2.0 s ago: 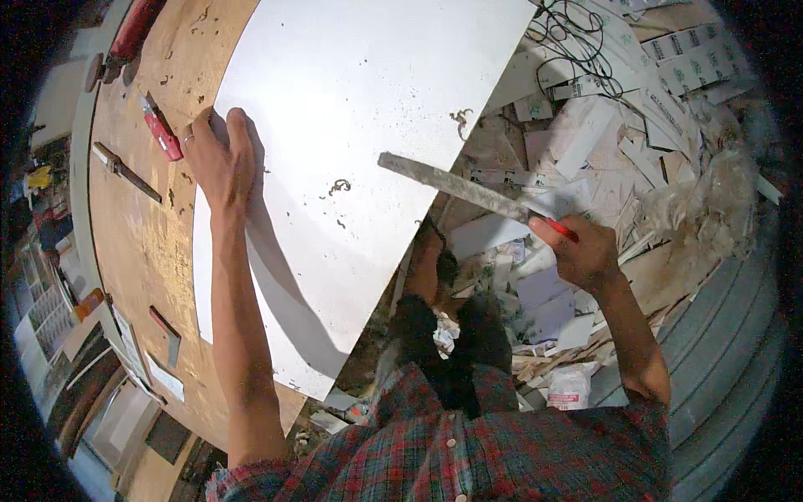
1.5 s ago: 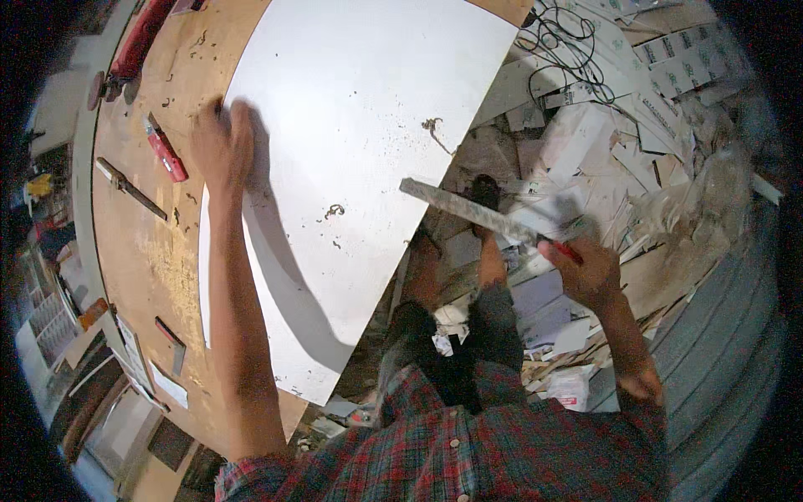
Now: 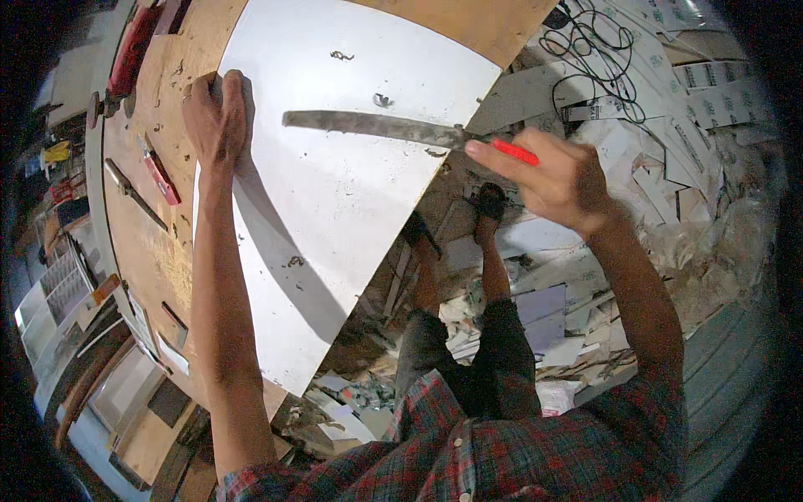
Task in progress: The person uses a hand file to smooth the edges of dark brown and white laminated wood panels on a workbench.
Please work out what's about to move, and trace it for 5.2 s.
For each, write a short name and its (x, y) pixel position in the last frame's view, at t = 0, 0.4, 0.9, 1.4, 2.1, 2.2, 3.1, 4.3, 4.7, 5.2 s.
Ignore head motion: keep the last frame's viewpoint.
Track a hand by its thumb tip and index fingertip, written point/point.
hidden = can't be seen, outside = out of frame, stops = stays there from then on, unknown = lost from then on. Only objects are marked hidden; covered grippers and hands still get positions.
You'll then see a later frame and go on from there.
white laminated wood panel: (324, 182) (332, 170) (329, 163) (335, 160) (350, 137) (350, 137) (350, 137) (311, 178) (301, 196) (406, 86)
hand file with red handle: (414, 131) (439, 128) (491, 139) (448, 80) (531, 193) (592, 205) (521, 138) (534, 38) (494, 15) outside
left hand: (233, 74)/(215, 81) (230, 80)/(213, 84) (227, 84)/(213, 89) (225, 84)/(213, 89) (299, 67)/(257, 40) (402, 86)/(353, 31) (412, 137)/(403, 125) (348, 290)/(370, 274) (347, 299)/(368, 281) (494, 192)/(517, 187)
right hand: (526, 167)/(483, 151) (554, 169)/(513, 154) (577, 170)/(541, 151) (557, 121)/(516, 102) (593, 246)/(584, 225) (603, 254)/(600, 230) (591, 198)/(575, 172) (577, 115)/(574, 77) (577, 63)/(555, 34) outside

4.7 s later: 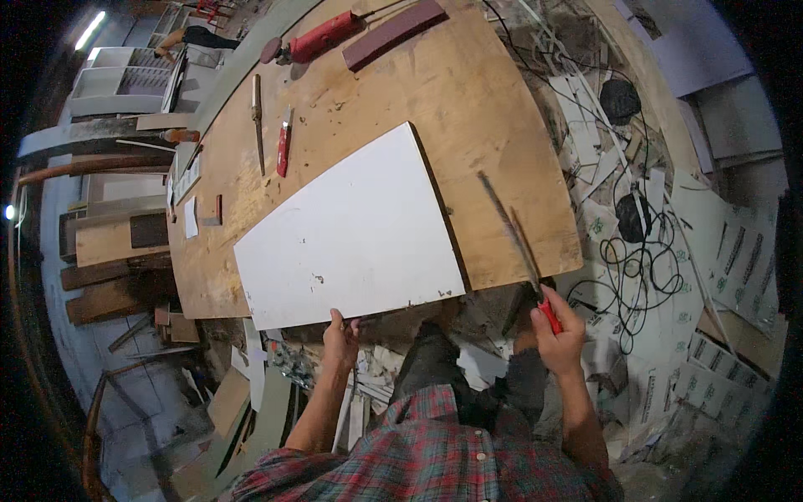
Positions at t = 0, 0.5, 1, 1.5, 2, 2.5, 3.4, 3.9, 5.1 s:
white laminated wood panel: (354, 241) (446, 243) (455, 223) (473, 208) (474, 216) (477, 207) (479, 206) (479, 207) (476, 212)
hand file with red handle: (522, 248) (611, 195) (604, 178) (628, 186) (604, 155) (563, 136) (534, 115) (538, 117) (585, 120)
left hand: (331, 309)/(350, 308) (433, 331)/(454, 336) (431, 317)/(451, 310) (457, 208)/(446, 202) (450, 125)/(443, 125) (444, 128)/(441, 128) (441, 130)/(444, 128) (440, 129)/(443, 127) (443, 121)/(444, 120)
right hand: (534, 312)/(544, 286) (603, 249)/(616, 226) (603, 241)/(608, 221) (671, 230)/(665, 204) (670, 166)/(643, 150) (632, 136)/(601, 128) (598, 104)/(567, 105) (603, 106)/(572, 101) (642, 166)/(617, 131)

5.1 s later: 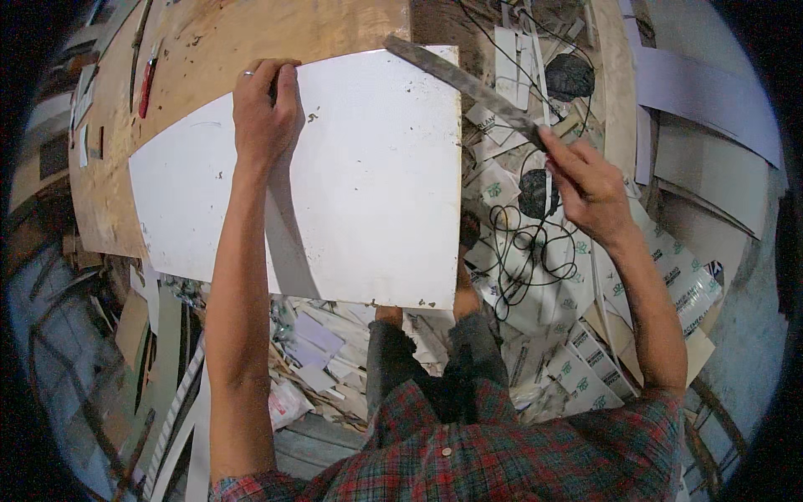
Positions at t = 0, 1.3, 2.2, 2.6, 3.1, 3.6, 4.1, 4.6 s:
white laminated wood panel: (307, 182) (307, 181) (308, 178) (307, 177) (309, 172) (307, 169) (308, 162) (305, 158)
hand file with red handle: (483, 97) (469, 128) (400, 182) (402, 209) (481, 212) (417, 239) (474, 242) (414, 251)
right hand: (545, 176)/(523, 127) (530, 204)/(514, 162) (493, 241)/(474, 209) (494, 259)/(471, 229) (523, 275)/(510, 251) (498, 297)/(483, 271) (510, 308)/(503, 282) (480, 320)/(473, 290)

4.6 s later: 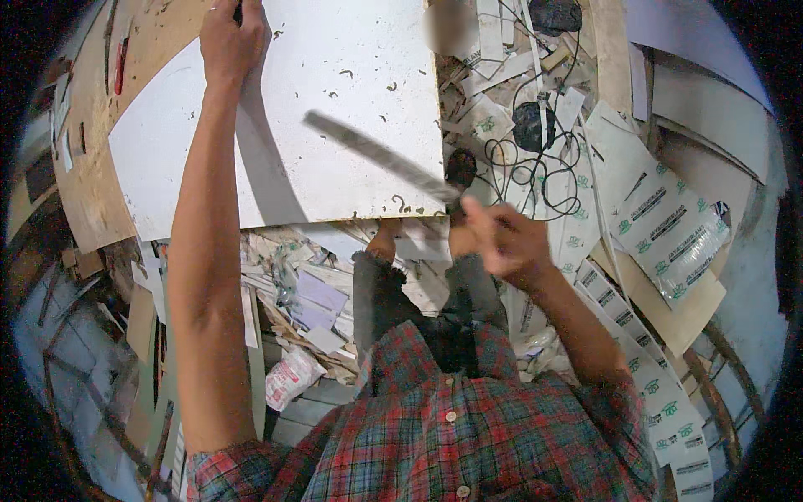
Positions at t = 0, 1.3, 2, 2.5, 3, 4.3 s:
white laminated wood panel: (284, 103) (272, 114) (272, 114) (259, 100) (243, 93) (418, 104)
hand file with red handle: (401, 167) (389, 143) (616, 182) hidden hidden hidden
left hand: outside (253, 189)/(226, 162) (492, 285)/(491, 260) (289, 164)/(308, 164) (261, 158)/(273, 156) (204, 103)/(212, 68)
right hand: (482, 240)/(470, 202) (497, 176)/(465, 157) (613, 230)/(617, 216) (529, 168)/(531, 160) (498, 183)/(502, 177) (478, 224)/(480, 225)

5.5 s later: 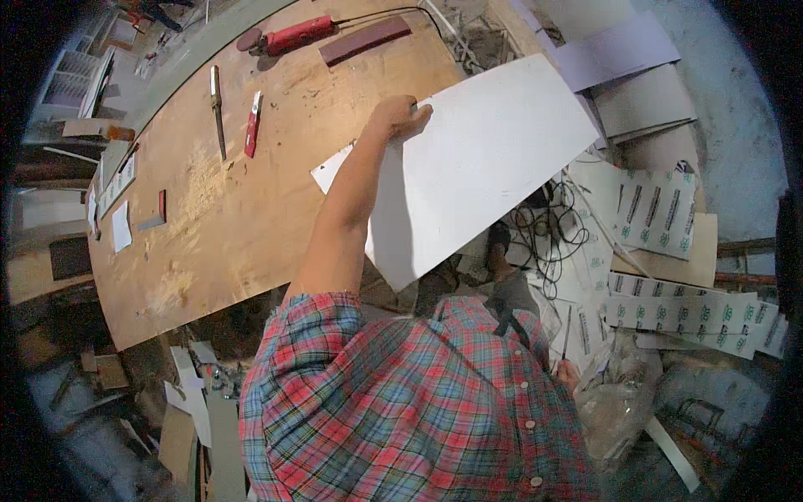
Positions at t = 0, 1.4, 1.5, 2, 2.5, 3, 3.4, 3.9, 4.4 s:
white laminated wood panel: (462, 161) (472, 157) (472, 162) (460, 183) (448, 200) (450, 200) (451, 204) (455, 204) (462, 199)
hand file with red handle: (567, 336) (500, 284) (496, 289) (430, 324) (435, 281) (437, 279) (438, 280) (425, 282) (407, 271)
left hand: (426, 112)/(409, 111) (393, 276)/(366, 239) (392, 273)/(365, 234) (354, 191)/(331, 173) (352, 190)/(338, 172) (349, 188)/(336, 173) stops
right hand: (563, 361)/(559, 359) (508, 325)/(511, 307) (506, 329)/(508, 310) (468, 359)/(458, 345) (460, 331)/(453, 316) (456, 331)/(451, 316) (441, 328)/(441, 315) (432, 334)/(433, 319) (418, 324)/(417, 309)

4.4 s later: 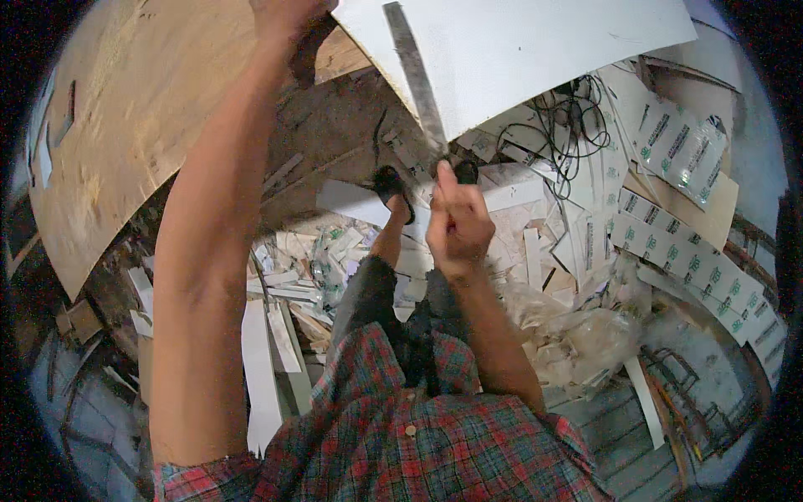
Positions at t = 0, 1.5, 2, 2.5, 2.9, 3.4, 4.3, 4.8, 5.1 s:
white laminated wood panel: (521, 15) (496, 21) (485, 11) (499, 12) (509, 10) (492, 13) outside outside outside
hand file with red handle: (424, 100) (462, 74) (501, 101) (494, 53) (516, 42) (546, 58) (647, 30) (620, 28) (529, 111)
left hand: outside outside outside outside outside outside outside (463, 70)/(488, 17) (406, 80)/(422, 24)
right hand: (437, 194)/(439, 165) (513, 154)/(497, 121) (539, 181)/(535, 153) (553, 138)/(540, 105) (569, 115)/(557, 87) (584, 135)/(577, 111) (640, 61)/(652, 47) (613, 77)/(620, 59) (569, 172)/(566, 149)

